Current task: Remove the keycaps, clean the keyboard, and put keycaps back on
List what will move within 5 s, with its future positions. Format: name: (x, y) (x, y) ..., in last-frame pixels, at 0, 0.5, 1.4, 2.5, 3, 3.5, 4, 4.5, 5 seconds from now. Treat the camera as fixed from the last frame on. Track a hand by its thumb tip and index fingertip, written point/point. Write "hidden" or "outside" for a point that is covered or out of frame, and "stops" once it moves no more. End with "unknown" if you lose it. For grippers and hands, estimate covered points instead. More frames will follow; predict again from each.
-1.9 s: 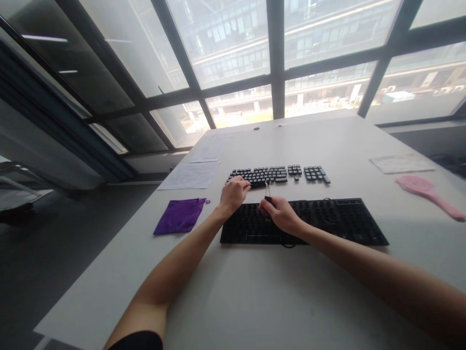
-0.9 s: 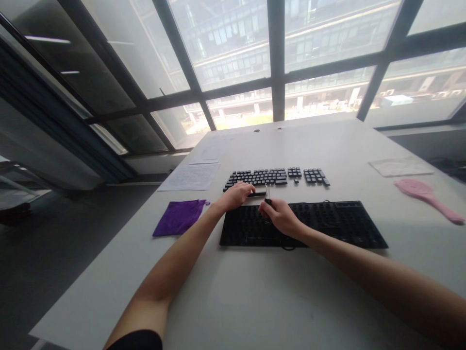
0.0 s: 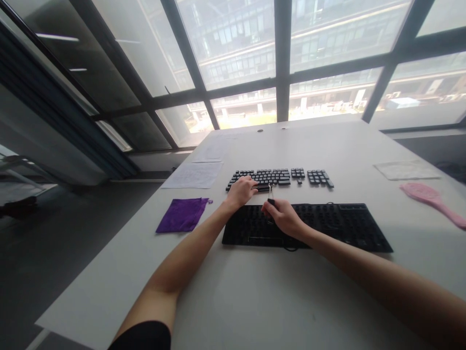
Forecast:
wire keycap puller with black handle: (271, 199) (270, 199) (270, 201) (270, 201) (270, 201) (270, 201) (270, 201) (297, 177) (316, 193)
left hand: (256, 191)/(258, 187) (252, 199)/(255, 197) (257, 191)/(260, 190) (237, 180)/(237, 178) (252, 190)/(254, 188) (251, 189)/(252, 189) (251, 189)/(252, 189) (255, 183)/(259, 182) (296, 251)/(299, 239)
right hand: (264, 204)/(263, 213) (264, 204)/(263, 214) (263, 205)/(264, 214) (264, 205)/(263, 214) (263, 205)/(264, 215) (263, 205)/(264, 215) (263, 204)/(264, 214) (287, 177)/(281, 188) (308, 191)/(302, 204)

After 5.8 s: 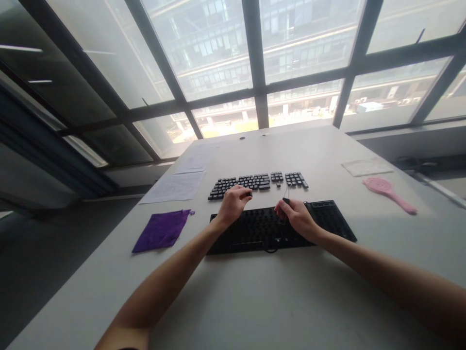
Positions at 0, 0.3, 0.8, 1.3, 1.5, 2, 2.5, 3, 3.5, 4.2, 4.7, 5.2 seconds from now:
wire keycap puller with black handle: (286, 199) (285, 199) (286, 199) (287, 199) (287, 199) (287, 198) (287, 199) (287, 199) (287, 199) (298, 189) (304, 190) (303, 191)
left hand: (253, 197)/(254, 193) (254, 195)/(254, 193) (253, 195)/(253, 193) (254, 192)/(253, 187) (270, 216)/(269, 216) (284, 248)/(283, 240) (285, 242)/(283, 234) (261, 192)/(261, 189) (259, 194)/(259, 191) (275, 203)/(276, 203) (293, 248)/(293, 239) (295, 244)/(293, 238)
right hand: (279, 201)/(277, 212) (278, 201)/(277, 212) (278, 201)/(277, 213) (279, 201)/(277, 212) (279, 200)/(278, 212) (279, 200)/(278, 212) (279, 200)/(278, 211) (279, 200)/(277, 212) (279, 201)/(277, 212) (290, 188)/(285, 200) (296, 190)/(293, 202) (296, 192)/(293, 204)

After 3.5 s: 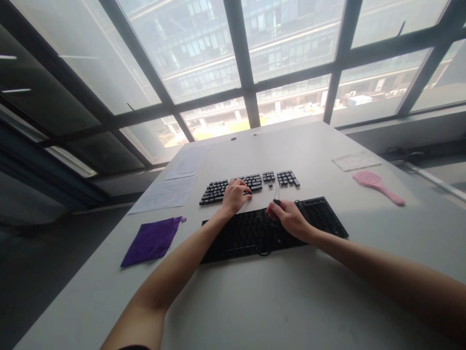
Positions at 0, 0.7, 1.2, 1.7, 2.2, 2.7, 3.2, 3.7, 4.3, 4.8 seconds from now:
wire keycap puller with black handle: (277, 200) (287, 190) (294, 190) stops
small black keycap: hidden hidden hidden hidden (262, 202) (254, 192) stops
left hand: (251, 196)/(251, 193) (265, 206)/(267, 205) (286, 250)/(285, 241) (287, 246)/(285, 240) (268, 207)/(267, 203) (258, 194)/(257, 193) (256, 194)/(255, 192) (297, 252)/(292, 240) (297, 245)/(293, 240) (295, 238)/(292, 231)
right hand: (269, 203)/(269, 214) (279, 190)/(276, 201) (286, 191)/(284, 203) stops

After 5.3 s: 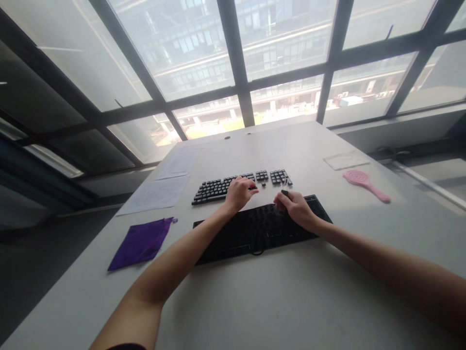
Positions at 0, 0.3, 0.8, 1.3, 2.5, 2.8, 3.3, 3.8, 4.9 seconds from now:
wire keycap puller with black handle: (285, 191) (284, 191) (285, 190) (304, 181) (291, 213) (291, 217) (295, 228) (300, 222) (306, 206)
left hand: (258, 191)/(256, 188) (258, 193)/(255, 190) (256, 191)/(254, 185) (298, 247)/(294, 236) (290, 247)/(281, 238) (292, 248)/(282, 238) (294, 246)/(281, 239) (296, 244)/(289, 241) (290, 227)/(291, 223)
right hand: (276, 193)/(276, 204) (277, 193)/(276, 204) (277, 192)/(276, 204) (295, 180)/(293, 192) (284, 223)/(284, 227) (284, 227)/(286, 232) (285, 238)/(290, 242) (289, 233)/(293, 237) (294, 209)/(296, 221)

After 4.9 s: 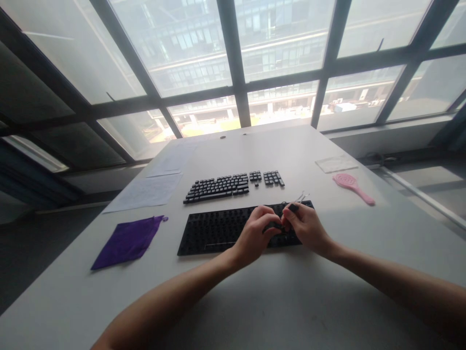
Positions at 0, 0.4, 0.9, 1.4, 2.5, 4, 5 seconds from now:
wire keycap puller with black handle: (295, 207) (296, 204) (295, 203) (294, 203) (296, 222) (299, 212) (300, 211)
small black keycap: (280, 226) (255, 185) (252, 186) hidden (253, 189) stops
left hand: (279, 227)/(280, 224) (257, 188)/(256, 186) (254, 190)/(255, 187) (262, 198)/(265, 198) (290, 242)/(285, 240) (260, 189)/(260, 187) (258, 189)/(258, 188)
right hand: (284, 209)/(285, 221) (284, 207)/(285, 218) (285, 205)/(286, 218) (285, 210)/(287, 213) (286, 230)/(287, 235) (288, 215)/(289, 223) (290, 214)/(291, 222)

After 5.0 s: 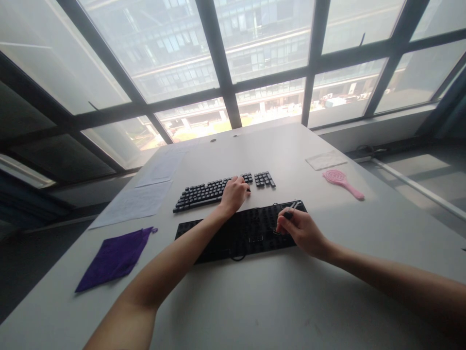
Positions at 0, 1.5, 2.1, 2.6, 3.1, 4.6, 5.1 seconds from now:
wire keycap puller with black handle: (289, 214) (297, 217) (295, 208) (295, 207) (295, 208) (312, 211) (313, 208)
small black keycap: hidden hidden (284, 226) (254, 185) stops
left hand: (249, 193)/(249, 191) (288, 243)/(285, 239) (280, 236)/(287, 229) (254, 190)/(256, 183) (255, 189)/(255, 187) (289, 228)/(295, 230) (303, 248)/(295, 236)
right hand: (279, 218)/(281, 226) (284, 228)/(286, 234) (284, 212)/(287, 221) (285, 209)/(288, 222) (285, 210)/(288, 224) (301, 220)/(301, 223) (303, 211)/(305, 220)

